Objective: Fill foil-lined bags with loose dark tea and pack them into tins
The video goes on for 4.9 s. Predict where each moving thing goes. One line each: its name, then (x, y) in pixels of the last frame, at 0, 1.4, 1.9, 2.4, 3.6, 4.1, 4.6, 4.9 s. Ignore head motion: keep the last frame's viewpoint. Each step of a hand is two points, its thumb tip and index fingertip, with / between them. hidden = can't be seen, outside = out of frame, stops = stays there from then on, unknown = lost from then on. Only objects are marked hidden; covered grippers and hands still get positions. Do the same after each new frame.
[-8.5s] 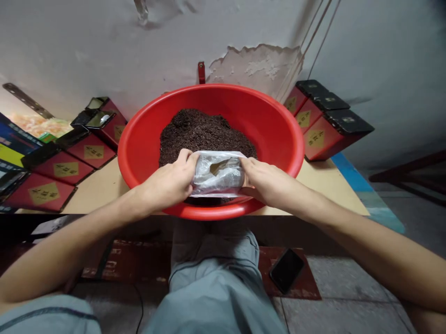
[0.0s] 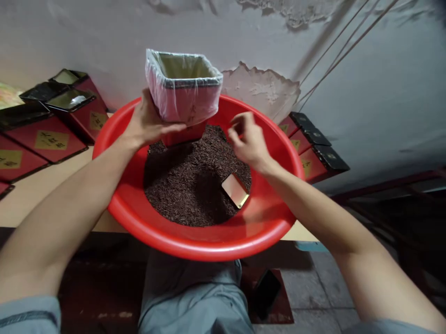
red tea tin with plastic liner: (183, 97) (178, 100) (194, 135) (161, 168) (190, 161) stops
left hand: (187, 130)/(159, 95) (180, 131)/(154, 91) (190, 158)/(176, 122) unknown
right hand: (222, 133)/(223, 124) (196, 162)/(192, 158) (226, 139)/(221, 137) (216, 151)/(218, 136) (220, 136)/(221, 129) (209, 116)/(217, 113) (210, 118)/(209, 119) (226, 114)/(225, 110)

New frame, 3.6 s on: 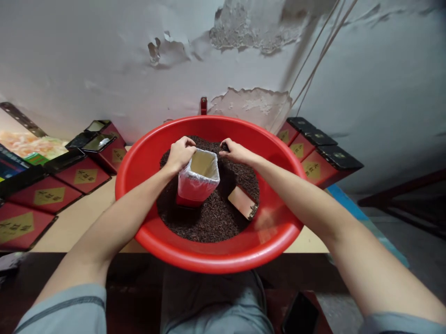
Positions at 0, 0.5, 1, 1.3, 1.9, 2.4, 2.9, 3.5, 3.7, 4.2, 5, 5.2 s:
left hand: (193, 150)/(196, 147) (198, 147)/(198, 144) (196, 148)/(197, 144) (194, 150)/(196, 144) (193, 150)/(196, 145) (193, 150)/(196, 144) (199, 150)/(202, 146) (203, 148)/(204, 148) (201, 149)/(203, 147) (195, 151)/(199, 146) stops
right hand: (220, 154)/(220, 147) (203, 143)/(211, 137) (204, 144)/(205, 143) (220, 136)/(219, 132) (226, 184)/(219, 169) (228, 171)/(221, 168) (212, 161)/(204, 156) (203, 159)/(204, 149) (207, 148)/(208, 142) (224, 186)/(230, 171) (230, 180)/(231, 171) (230, 174)/(227, 170)

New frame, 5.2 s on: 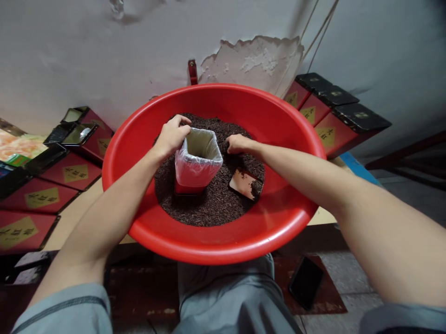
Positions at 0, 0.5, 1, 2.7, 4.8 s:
right hand: (230, 153)/(227, 148) (207, 141)/(200, 130) (197, 148)/(189, 142) unknown

